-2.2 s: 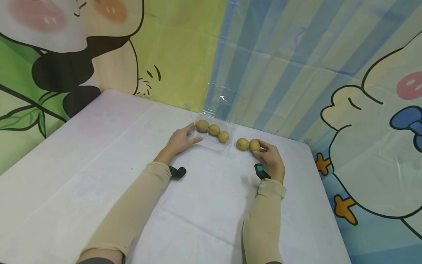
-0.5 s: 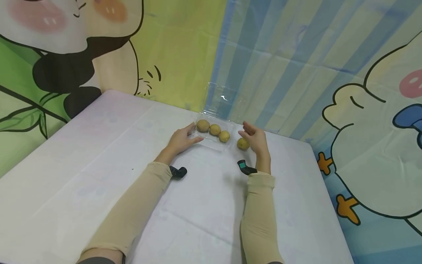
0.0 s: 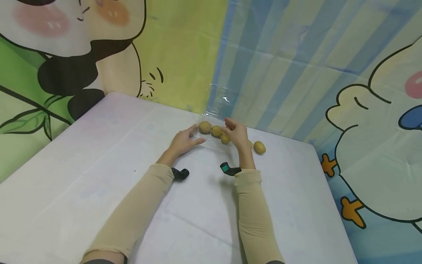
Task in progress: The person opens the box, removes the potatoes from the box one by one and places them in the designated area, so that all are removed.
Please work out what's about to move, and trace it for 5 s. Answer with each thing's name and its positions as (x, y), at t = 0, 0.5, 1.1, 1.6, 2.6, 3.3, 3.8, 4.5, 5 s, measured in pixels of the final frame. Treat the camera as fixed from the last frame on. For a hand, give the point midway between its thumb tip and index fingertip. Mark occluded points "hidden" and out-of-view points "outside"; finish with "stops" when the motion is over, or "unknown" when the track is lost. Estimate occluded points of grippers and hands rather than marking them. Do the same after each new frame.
right hand: (221, 123) (215, 128) (213, 132) (211, 134) (211, 136) (209, 133) (210, 133) (212, 131) (215, 127)

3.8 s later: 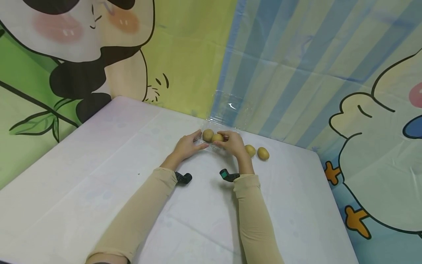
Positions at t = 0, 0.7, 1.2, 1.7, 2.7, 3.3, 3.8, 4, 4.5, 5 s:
small yellow potato: (217, 139) (218, 137) (221, 133) (246, 132) (277, 155) (275, 155) stops
right hand: (214, 138) (215, 136) (219, 132) (244, 130) (277, 153) (273, 154) (273, 142) (262, 135) (227, 127) (213, 128)

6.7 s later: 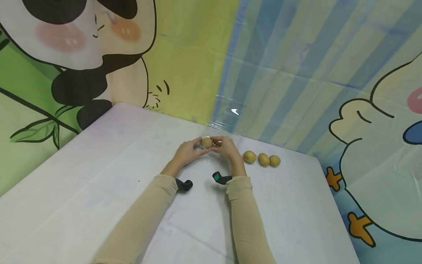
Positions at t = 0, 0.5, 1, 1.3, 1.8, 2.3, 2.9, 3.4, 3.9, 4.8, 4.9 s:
large brownish potato: (206, 143) (207, 145) (208, 145) (208, 144) (209, 141) (213, 133) (226, 130) (252, 131) (278, 141) (288, 158) (288, 159)
right hand: (208, 144) (207, 145) (207, 145) (207, 144) (208, 140) (212, 132) (226, 130) (252, 131) (278, 142) (289, 158) (289, 159)

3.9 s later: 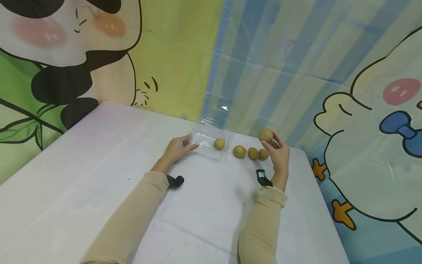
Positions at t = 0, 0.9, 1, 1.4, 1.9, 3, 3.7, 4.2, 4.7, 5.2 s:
large brownish potato: (266, 136) (276, 152) (277, 152) (276, 154) (275, 155) (273, 159) (255, 165) (247, 163) stops
right hand: (266, 136) (277, 151) (277, 152) (277, 154) (276, 155) (275, 160) (258, 165) (248, 164) stops

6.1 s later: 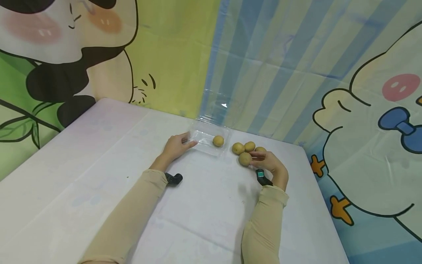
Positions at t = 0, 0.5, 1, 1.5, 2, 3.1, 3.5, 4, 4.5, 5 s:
round pale yellow potato: (218, 141) (218, 141) (218, 141) (218, 141) (218, 140) (212, 142) (209, 142) (208, 139) (210, 138) (225, 135)
right hand: (248, 159) (254, 150) (254, 127) (225, 128) (215, 134) (209, 141) (207, 142) (207, 140) (208, 139) (223, 135)

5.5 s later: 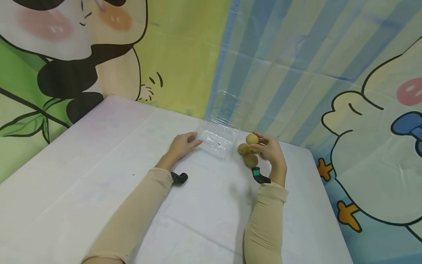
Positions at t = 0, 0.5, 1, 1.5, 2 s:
round pale yellow potato: (252, 139) (263, 150) (265, 157) (263, 160) hidden
right hand: (250, 139) (262, 150) (264, 158) (263, 160) unknown

